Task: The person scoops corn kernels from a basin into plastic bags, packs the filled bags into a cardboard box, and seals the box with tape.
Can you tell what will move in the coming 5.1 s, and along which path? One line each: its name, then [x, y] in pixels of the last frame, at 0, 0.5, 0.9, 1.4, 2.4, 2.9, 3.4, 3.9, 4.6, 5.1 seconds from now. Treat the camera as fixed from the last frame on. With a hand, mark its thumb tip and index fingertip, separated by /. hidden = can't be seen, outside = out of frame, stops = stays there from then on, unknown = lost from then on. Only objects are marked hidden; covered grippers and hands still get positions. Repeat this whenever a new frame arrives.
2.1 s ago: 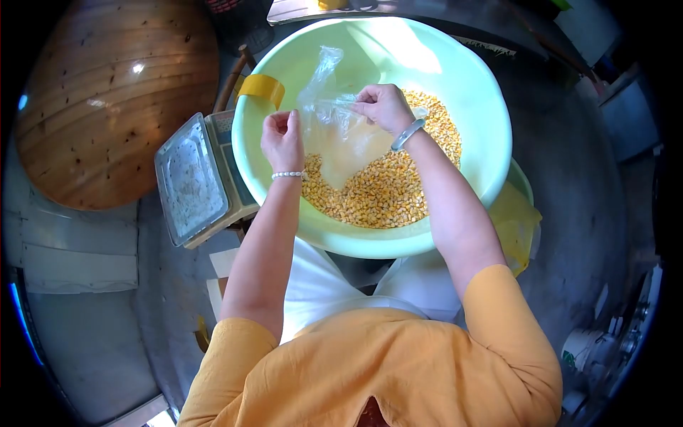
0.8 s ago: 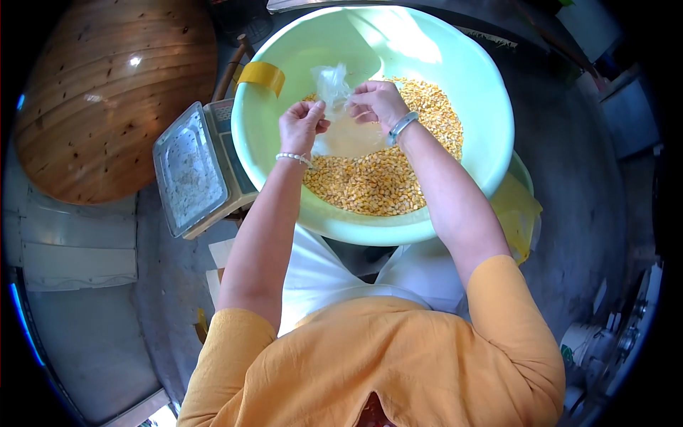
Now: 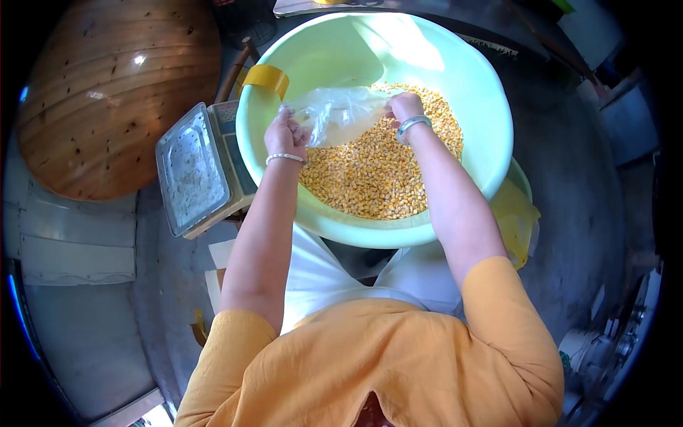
clear plastic bag: [339, 115] [347, 142] [355, 135] [354, 132] [339, 142] [345, 138] [340, 151] stops
left hand: [286, 106]/[292, 113] [337, 123]/[330, 125] [310, 133]/[310, 133] [317, 117]/[313, 121] [307, 124]/[297, 123] [348, 183]/[343, 157] [353, 194]/[347, 175] [313, 165]/[305, 144] [310, 152]/[309, 147] [314, 152]/[310, 149]
right hand: [387, 102]/[387, 99] [353, 117]/[352, 103] [380, 88]/[377, 91] [388, 101]/[389, 105] [352, 177]/[346, 179] [359, 170]/[352, 177] [363, 140]/[339, 125] [357, 153]/[331, 142] [385, 128]/[386, 128] [369, 145]/[378, 144]

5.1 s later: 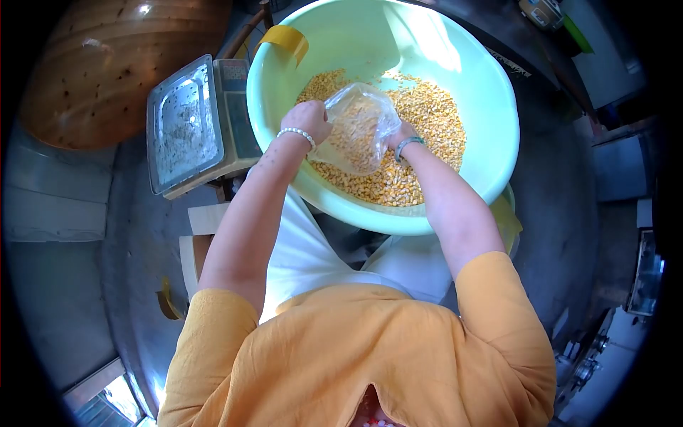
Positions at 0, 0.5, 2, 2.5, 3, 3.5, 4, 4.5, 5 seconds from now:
right hand: [377, 129]/[385, 130] [394, 113]/[400, 120] [360, 124]/[356, 118] [403, 134]/[408, 132] [395, 135]/[400, 138] [412, 85]/[411, 98] [327, 123]/[337, 126] [348, 122]/[339, 119] [380, 110]/[373, 112]

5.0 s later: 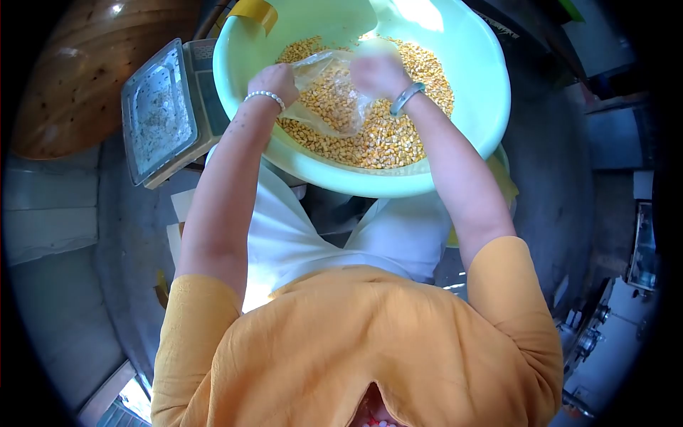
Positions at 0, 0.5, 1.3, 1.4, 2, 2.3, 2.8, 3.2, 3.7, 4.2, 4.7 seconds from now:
clear plastic bag: [331, 93] [324, 94] [331, 94] [330, 93] [336, 94] [339, 87] [341, 85] [343, 87] [320, 93] [327, 93] [338, 92]
left hand: [287, 87]/[288, 85] [288, 86]/[289, 86] [292, 97]/[292, 88] [292, 97]/[293, 89] [292, 94]/[298, 86] [292, 96]/[296, 91] [294, 93]/[299, 86] [294, 94]/[299, 89] [290, 93]/[297, 89] [295, 93]/[299, 88] [297, 98]/[302, 83]
right hand: [356, 69]/[348, 72] [339, 80]/[337, 84] [359, 88]/[354, 87] [359, 81]/[356, 78] [376, 70]/[376, 68] [406, 47]/[404, 37] [375, 99]/[383, 97] [402, 69]/[397, 75] [307, 67]/[311, 75] [352, 79]/[353, 77] [401, 64]/[398, 62]

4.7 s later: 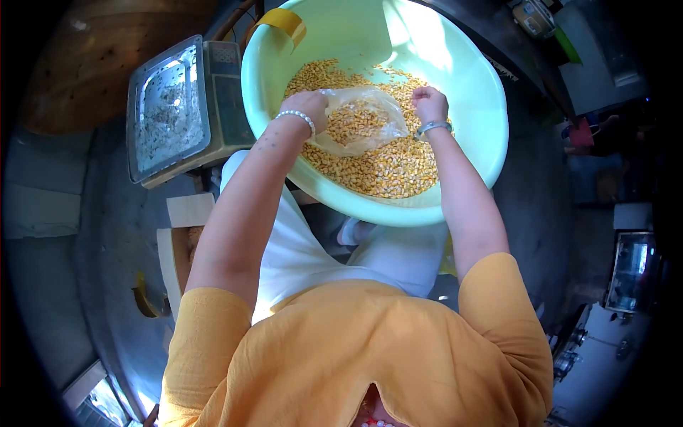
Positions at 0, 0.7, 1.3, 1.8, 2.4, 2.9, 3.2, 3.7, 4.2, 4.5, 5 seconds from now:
clear plastic bag: [357, 121] [356, 121] [346, 121] [345, 121] [354, 119] [352, 117] [353, 117] [349, 117] stops
left hand: [318, 121]/[324, 107] [319, 136]/[326, 107] [315, 119]/[315, 107] [316, 122]/[319, 112] [316, 132]/[318, 110] [314, 125]/[318, 103] [316, 117]/[321, 99] [299, 107]/[311, 95] [300, 112]/[310, 106] stops
right hand: [414, 101]/[411, 98] [388, 132]/[397, 135] [342, 96]/[346, 108] [356, 96]/[351, 102] [387, 146]/[394, 143] [385, 136]/[391, 135] [394, 113]/[402, 121] [343, 107]/[347, 117] [331, 106]/[322, 108] [383, 99]/[377, 104] [379, 114]/[383, 110]

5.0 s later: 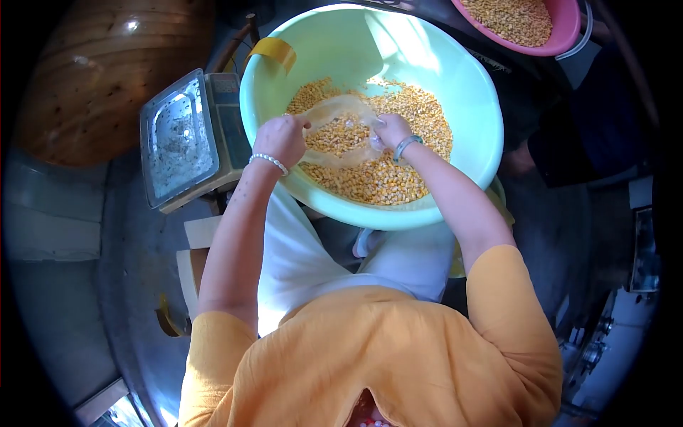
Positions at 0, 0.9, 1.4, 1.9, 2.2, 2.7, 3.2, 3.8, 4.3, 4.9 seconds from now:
clear plastic bag: [338, 131] [370, 165] [368, 163] [372, 137] [356, 131] [343, 119] [338, 131] [325, 140] [334, 144] [343, 136]
left hand: [296, 134]/[303, 127] [317, 157]/[302, 123] [320, 150]/[311, 141] [329, 128]/[329, 122] [307, 124]/[306, 116] [303, 111]/[301, 110] [299, 120]/[291, 126] [281, 136]/[272, 135] [313, 158]/[300, 160] [306, 153]/[300, 161]
right hand: [372, 126]/[376, 121] [410, 146]/[408, 154] [413, 158]/[409, 161] [401, 119]/[396, 123] [393, 120]/[392, 125] [376, 78]/[370, 83] [362, 104]/[359, 77] [342, 133]/[328, 128] [355, 151]/[350, 147] [337, 151]/[337, 146]

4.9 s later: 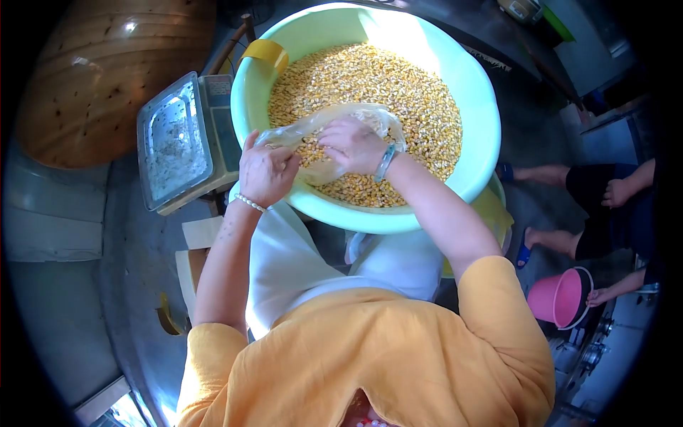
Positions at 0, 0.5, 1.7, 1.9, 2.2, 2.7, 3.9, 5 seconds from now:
clear plastic bag: [333, 139] [332, 143] [305, 149] [258, 188] stops
cardboard box of bagged corn: [195, 267] [195, 267] [195, 267] [195, 267] [195, 267] [211, 321] [202, 330] [203, 321]
left hand: [295, 157]/[289, 165] [292, 156]/[283, 167] [233, 290]/[232, 286] [260, 325]/[261, 324] [290, 345]/[290, 348] [248, 346]/[260, 343] [241, 366]/[246, 365] [200, 336]/[180, 324]
right hand: [328, 153]/[327, 148] [332, 175]/[333, 173] [316, 173]/[310, 173] [250, 209]/[240, 217] [214, 248]/[215, 245] [224, 249]/[215, 233] [219, 262]/[218, 253] [233, 261]/[234, 242]

